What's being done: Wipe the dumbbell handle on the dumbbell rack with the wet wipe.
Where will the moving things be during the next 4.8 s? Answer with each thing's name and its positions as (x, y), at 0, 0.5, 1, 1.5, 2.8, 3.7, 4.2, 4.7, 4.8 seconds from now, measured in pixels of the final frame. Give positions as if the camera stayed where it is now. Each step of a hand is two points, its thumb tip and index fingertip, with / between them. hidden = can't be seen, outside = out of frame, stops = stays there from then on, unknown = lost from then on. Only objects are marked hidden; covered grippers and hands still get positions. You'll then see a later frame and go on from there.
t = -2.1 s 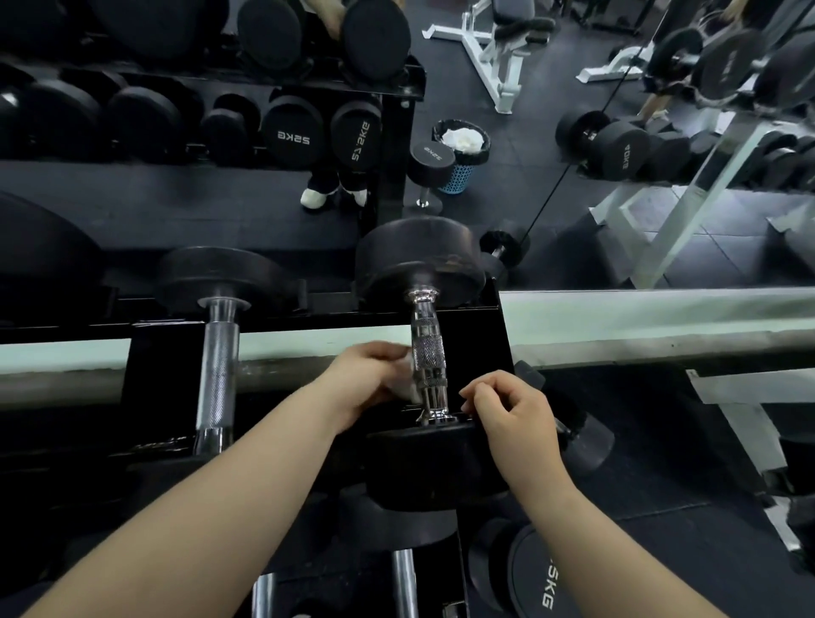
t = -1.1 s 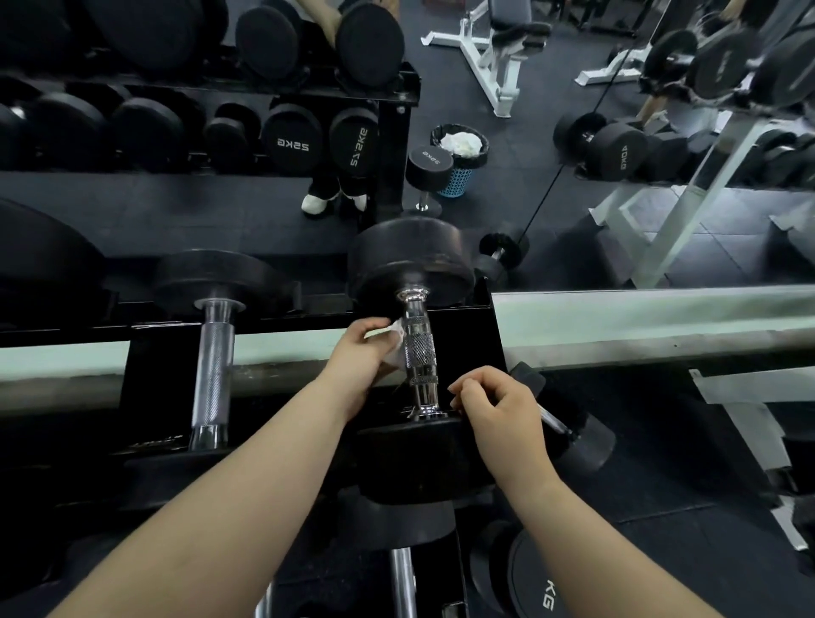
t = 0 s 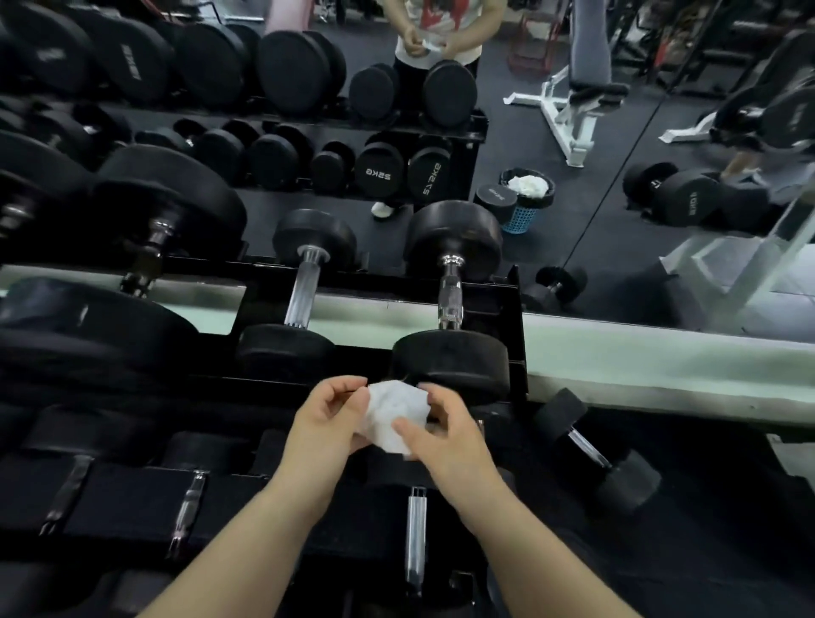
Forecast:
white wet wipe: (393, 414) outside (447, 566) (417, 520) (402, 563) (421, 532) (418, 551) (415, 561) (415, 553)
left hand: (362, 384)/(372, 380) (331, 577)/(332, 598) (385, 591)/(388, 576) (385, 615)/(384, 614) outside/(388, 598) outside/(378, 617) stops
right hand: (390, 419)/(406, 382) outside/(334, 595) (462, 570)/(452, 560) (423, 514)/(426, 521) (404, 570)/(402, 566) (420, 533)/(421, 532) (418, 552)/(419, 555) (415, 562)/(417, 565) (414, 549)/(415, 553)

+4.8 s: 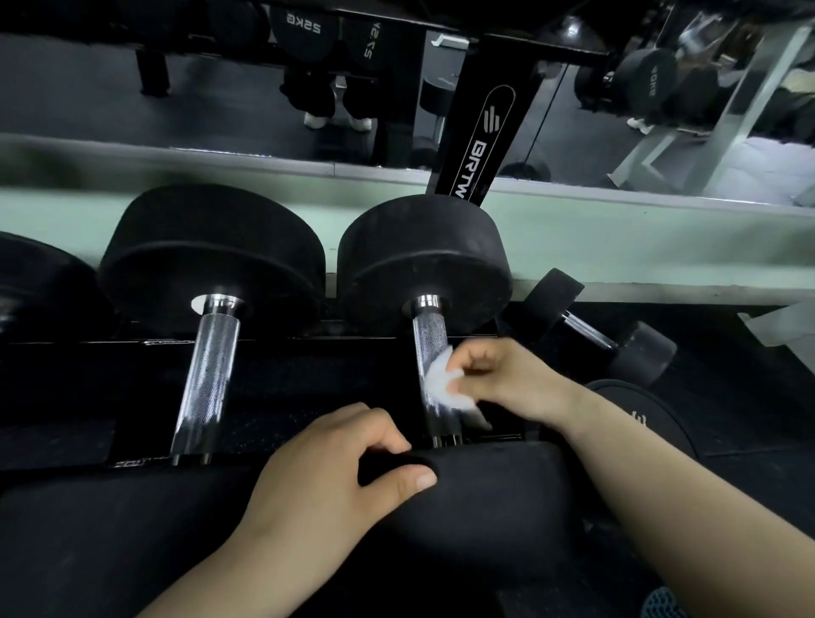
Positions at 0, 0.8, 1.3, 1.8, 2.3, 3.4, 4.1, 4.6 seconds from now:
white wet wipe: (447, 382) (431, 399) (375, 369) (431, 376) (435, 392) (403, 368) (404, 367) (419, 385)
left hand: (437, 471)/(413, 464) (426, 376)/(395, 375) (377, 353)/(372, 349) (428, 399)/(434, 393) (429, 415)/(438, 409) (409, 375)/(417, 342) (402, 375)/(415, 343) (412, 393)/(425, 364)
right hand: (441, 383)/(450, 376) (411, 357)/(407, 362) (506, 391)/(504, 441) (508, 395)/(504, 444) (507, 394)/(503, 443) (496, 402)/(497, 426) (505, 408)/(498, 432) (514, 414)/(496, 434)

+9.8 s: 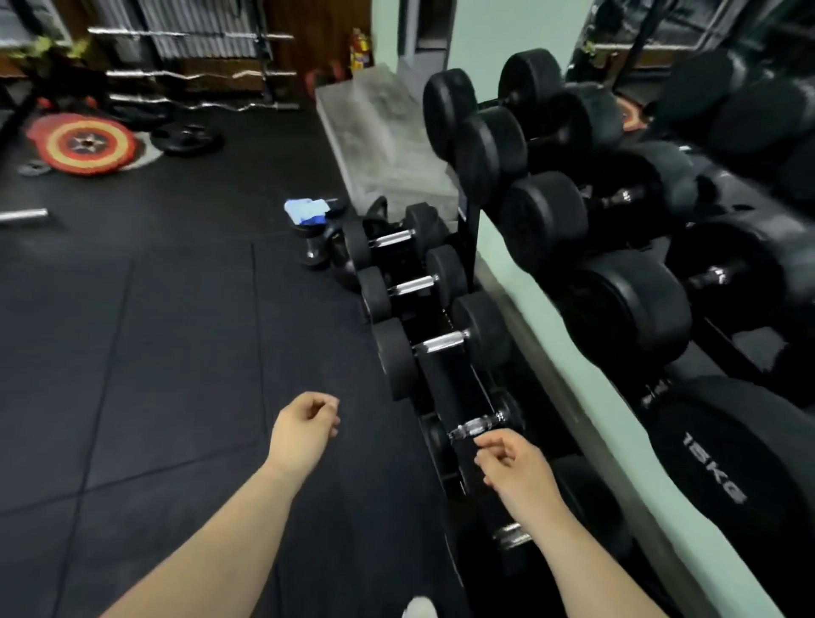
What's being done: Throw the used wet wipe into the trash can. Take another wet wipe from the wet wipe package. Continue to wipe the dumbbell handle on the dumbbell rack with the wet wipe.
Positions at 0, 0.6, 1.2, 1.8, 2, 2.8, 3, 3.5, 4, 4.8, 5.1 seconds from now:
white wet wipe: hidden hidden hidden hidden hidden hidden hidden hidden (304, 205) (303, 163) (284, 102)
left hand: (329, 398)/(339, 404) (199, 258)/(202, 252) (205, 158)/(206, 152) (287, 197)/(289, 201) (294, 210)/(297, 212) (297, 212)/(300, 211) (297, 212)/(301, 211) (297, 211)/(301, 211) (297, 211)/(300, 211) (288, 182)/(292, 171) (277, 105)/(281, 111)
right hand: (472, 452)/(468, 446) (322, 267)/(314, 258) (280, 180)/(275, 175) (302, 203)/(304, 203) (302, 209)/(304, 210) (301, 208)/(299, 209) (299, 208)/(302, 209) (299, 208)/(297, 208) (301, 206)/(303, 206) (313, 159)/(304, 155) (296, 97)/(288, 92)

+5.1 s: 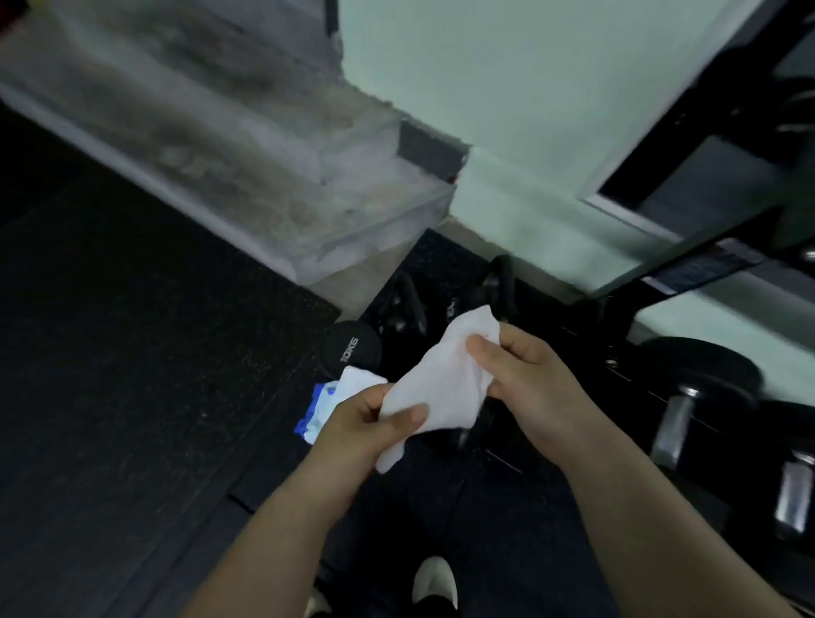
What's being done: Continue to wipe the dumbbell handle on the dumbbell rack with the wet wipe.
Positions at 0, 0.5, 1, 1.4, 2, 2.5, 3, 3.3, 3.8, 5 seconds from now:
white wet wipe: (439, 382) hidden hidden hidden hidden hidden hidden outside hidden hidden

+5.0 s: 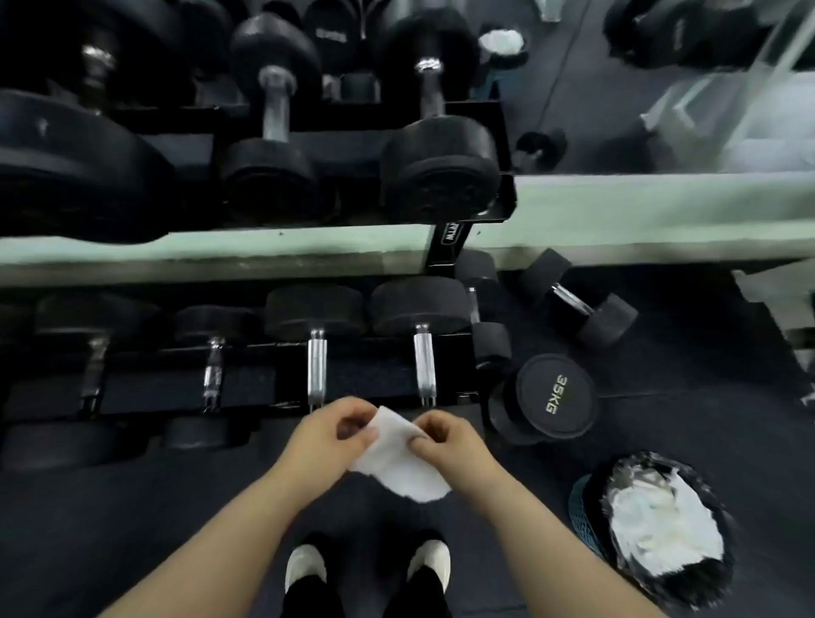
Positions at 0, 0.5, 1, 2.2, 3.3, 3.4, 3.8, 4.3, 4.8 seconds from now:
white wet wipe: (399, 455) (347, 385) (328, 353) (301, 373) (306, 365) (306, 384) (331, 351) (322, 355) (317, 366)
left hand: (376, 423)/(381, 412) (249, 425)/(260, 420) (290, 412)/(286, 416) (276, 420)/(280, 423) stops
right hand: (408, 437)/(407, 439) (344, 375)/(343, 371) (326, 351)/(324, 343) (308, 372)/(308, 376) (309, 370)/(306, 369) (313, 388)/(309, 389) (329, 350)/(322, 345) (320, 356)/(313, 355) (317, 360)/(310, 365)

